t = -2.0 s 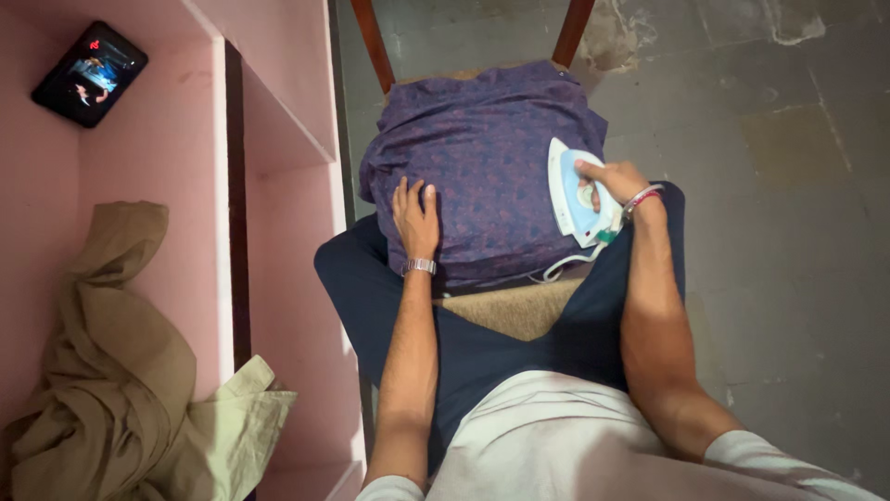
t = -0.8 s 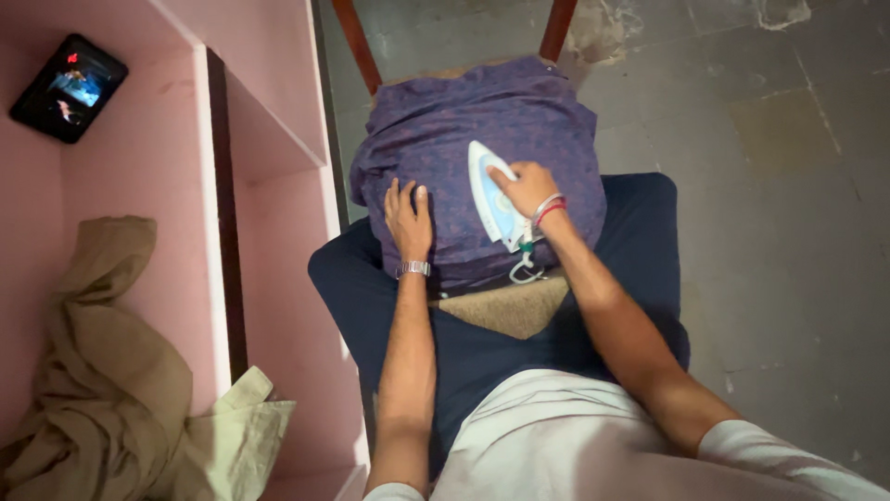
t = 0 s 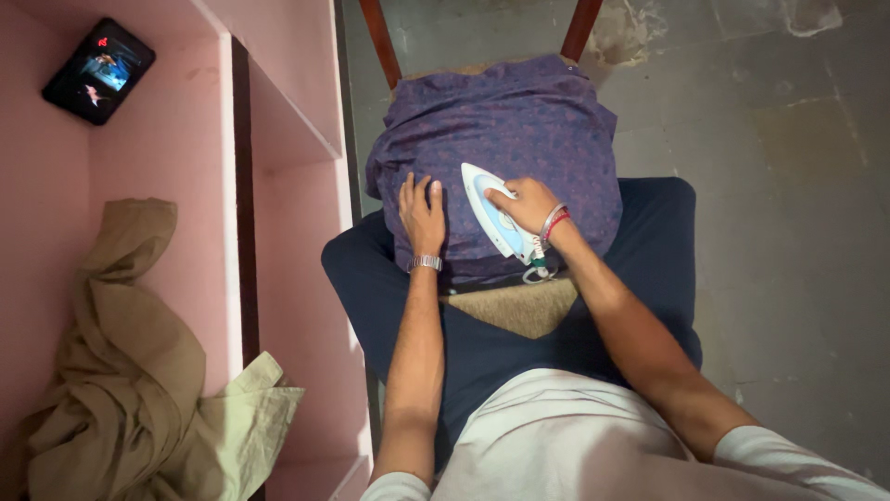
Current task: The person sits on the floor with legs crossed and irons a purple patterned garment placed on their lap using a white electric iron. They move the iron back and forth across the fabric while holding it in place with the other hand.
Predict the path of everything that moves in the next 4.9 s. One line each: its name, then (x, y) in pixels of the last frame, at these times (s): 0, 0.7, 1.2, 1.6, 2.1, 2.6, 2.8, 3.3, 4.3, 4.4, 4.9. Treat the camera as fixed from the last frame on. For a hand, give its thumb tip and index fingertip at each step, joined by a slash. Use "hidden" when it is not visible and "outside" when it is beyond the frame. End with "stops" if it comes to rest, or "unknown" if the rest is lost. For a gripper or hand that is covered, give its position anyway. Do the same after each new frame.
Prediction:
white and blue electric iron: (498, 213) (527, 183) (504, 203) (502, 190) (494, 190) (476, 206) (472, 202) (454, 204) (451, 218) (455, 219) (460, 181)
left hand: (437, 186)/(427, 178) (437, 186)/(427, 178) (436, 187)/(426, 180) (436, 187)/(427, 180) (436, 186)/(427, 179) (433, 186)/(425, 178) (432, 185)/(417, 176) (415, 182)/(397, 170) (405, 186)/(392, 170) (403, 185)/(391, 170) (420, 184)/(404, 174)
right hand: (490, 192)/(503, 205) (523, 157)/(532, 174) (495, 183)/(510, 195) (494, 171)/(509, 185) (484, 167)/(496, 175) (463, 190)/(476, 196) (457, 182)/(472, 191) (432, 187)/(451, 196) (424, 207)/(448, 213) (427, 212)/(451, 216) (440, 157)/(459, 174)

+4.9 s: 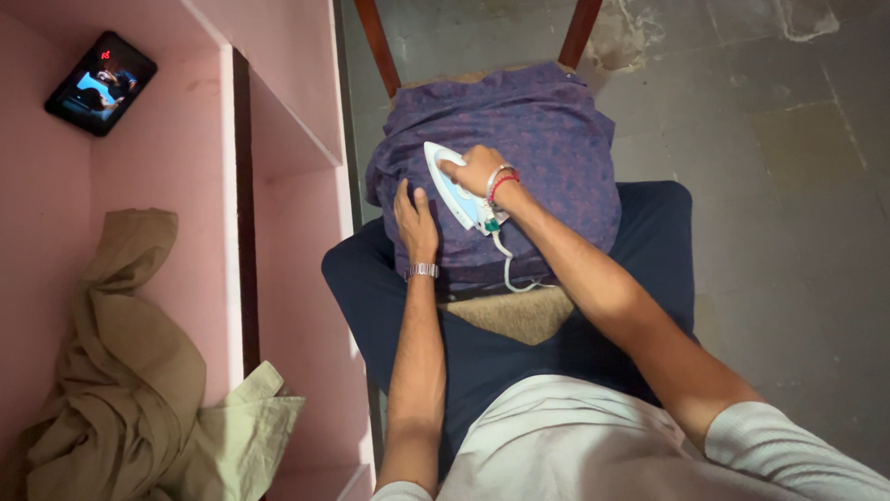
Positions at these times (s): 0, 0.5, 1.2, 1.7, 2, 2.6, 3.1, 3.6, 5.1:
white and blue electric iron: (459, 186) (470, 226) (487, 226) (523, 187) (514, 214) (549, 199) (597, 178) (574, 158) (528, 190)
right hand: (439, 163)/(458, 180) (459, 221)/(474, 218) (480, 230)/(491, 222) (519, 168)/(537, 167) (511, 207)/(527, 209) (543, 169)/(549, 191) (607, 141)/(604, 161) (589, 139)/(577, 144) (537, 184)/(527, 184)

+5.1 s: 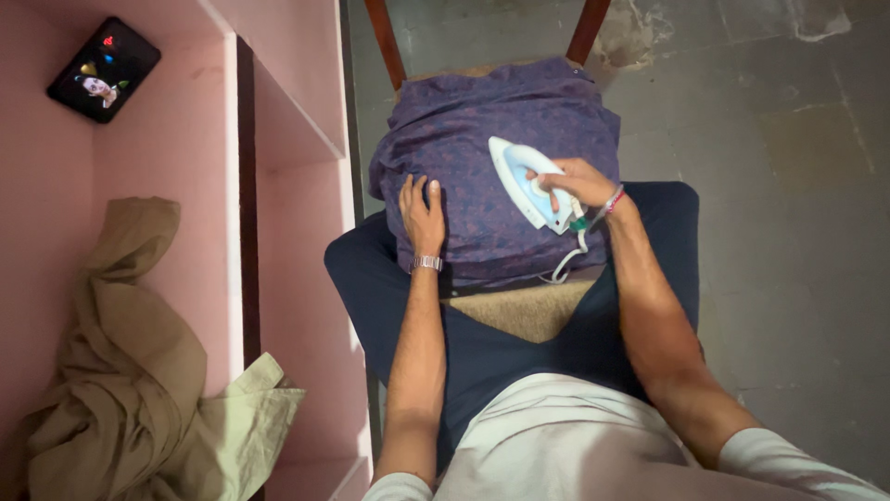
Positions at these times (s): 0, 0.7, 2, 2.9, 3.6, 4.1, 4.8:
white and blue electric iron: (533, 185) (592, 171) (508, 171) (505, 170) (428, 175) (496, 188) (429, 176)
left hand: (435, 185)/(423, 177) (435, 184)/(424, 177) (504, 221)/(500, 182) (532, 203)/(509, 186) (421, 191)/(410, 187) (485, 202)/(479, 182) (416, 196)/(410, 191)
right hand: (542, 179)/(532, 179) (602, 168)/(597, 176) (547, 166)/(551, 149) (561, 157)/(599, 140) stops

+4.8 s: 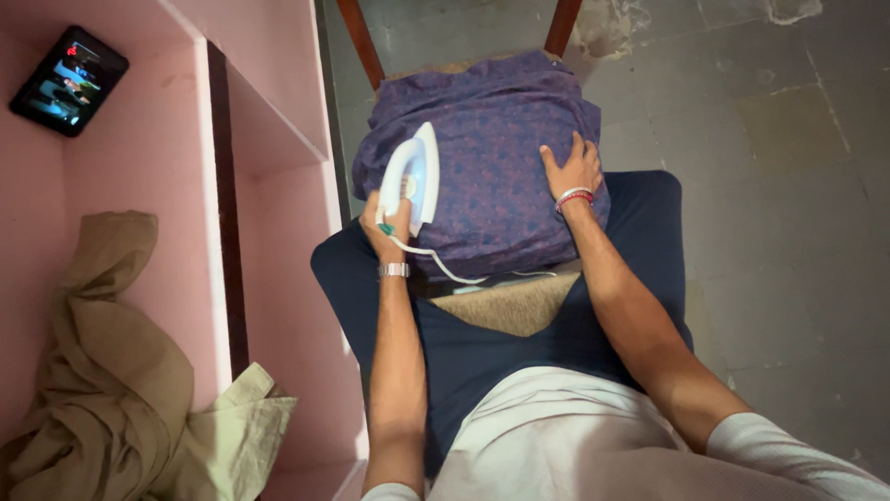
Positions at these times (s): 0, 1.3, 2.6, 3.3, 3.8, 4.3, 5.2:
white and blue electric iron: (412, 178) (400, 176) (410, 175) (484, 199) (441, 183) (483, 199) (443, 185)
left hand: (400, 198)/(393, 194) (393, 194)/(384, 199) (400, 196)/(391, 197) (466, 212)/(464, 188) (427, 201)/(419, 192) (469, 212)/(463, 188) (431, 203)/(422, 192)

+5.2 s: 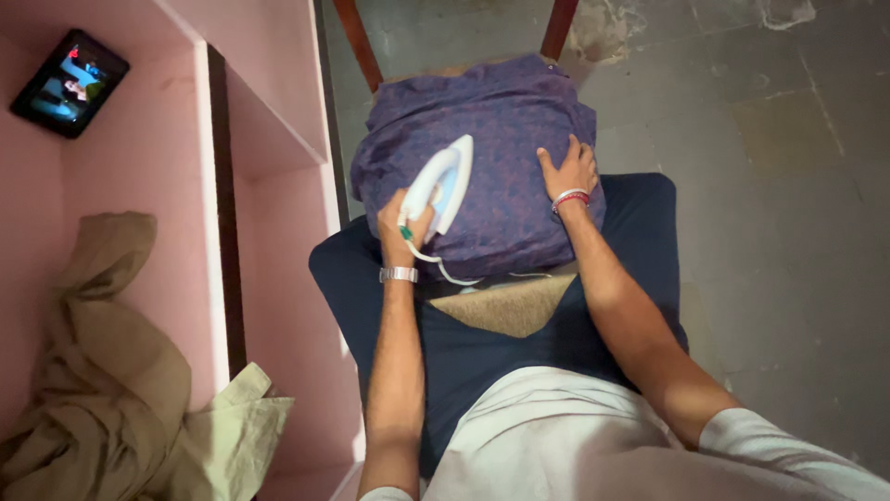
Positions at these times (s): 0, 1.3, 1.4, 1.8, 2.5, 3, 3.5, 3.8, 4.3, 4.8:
white and blue electric iron: (439, 188) (440, 190) (459, 193) (478, 190) (400, 180) (399, 175) (402, 181) (445, 195) (425, 185) (427, 183)
left hand: (427, 206)/(418, 195) (426, 206)/(418, 194) (444, 206)/(435, 190) (468, 208)/(456, 187) (393, 194)/(385, 198) (394, 191)/(385, 194) (396, 196)/(388, 195) (433, 213)/(421, 196) (415, 199)/(401, 191) (415, 194)/(403, 191)
right hand: (540, 152)/(575, 135) (539, 154)/(574, 135) (539, 153)/(574, 135) (539, 154)/(574, 135) (538, 156)/(572, 138) (535, 210)/(567, 177) (541, 191)/(564, 160) (542, 173)/(563, 146) stops

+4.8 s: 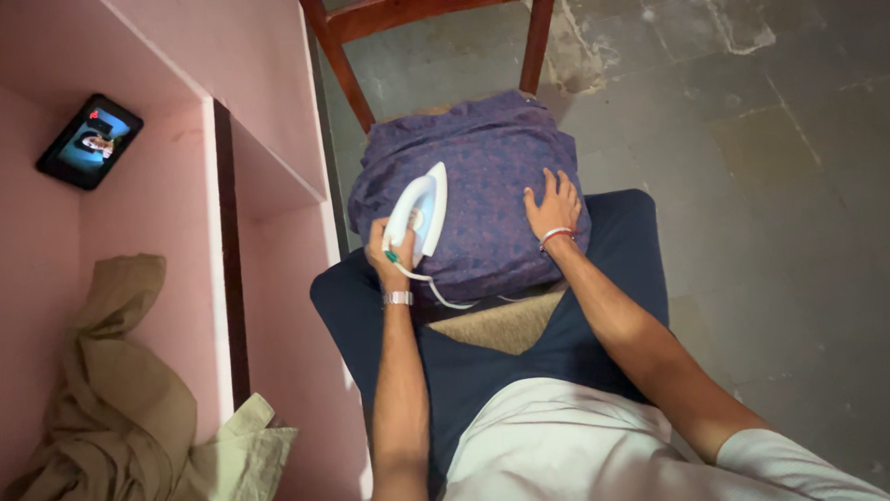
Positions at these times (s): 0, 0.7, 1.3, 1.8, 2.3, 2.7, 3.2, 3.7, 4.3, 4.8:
white and blue electric iron: (419, 213) (444, 235) (427, 235) (444, 235) (424, 228) (451, 239) (406, 216) (467, 238) (405, 218) (445, 231)
left hand: (407, 224)/(395, 222) (426, 250)/(417, 241) (413, 255)/(404, 243) (427, 252)/(420, 239) (416, 245)/(405, 238) (437, 256)/(428, 239) (401, 229)/(392, 227) (453, 258)/(445, 239) (399, 230)/(390, 228) (434, 247)/(424, 236)

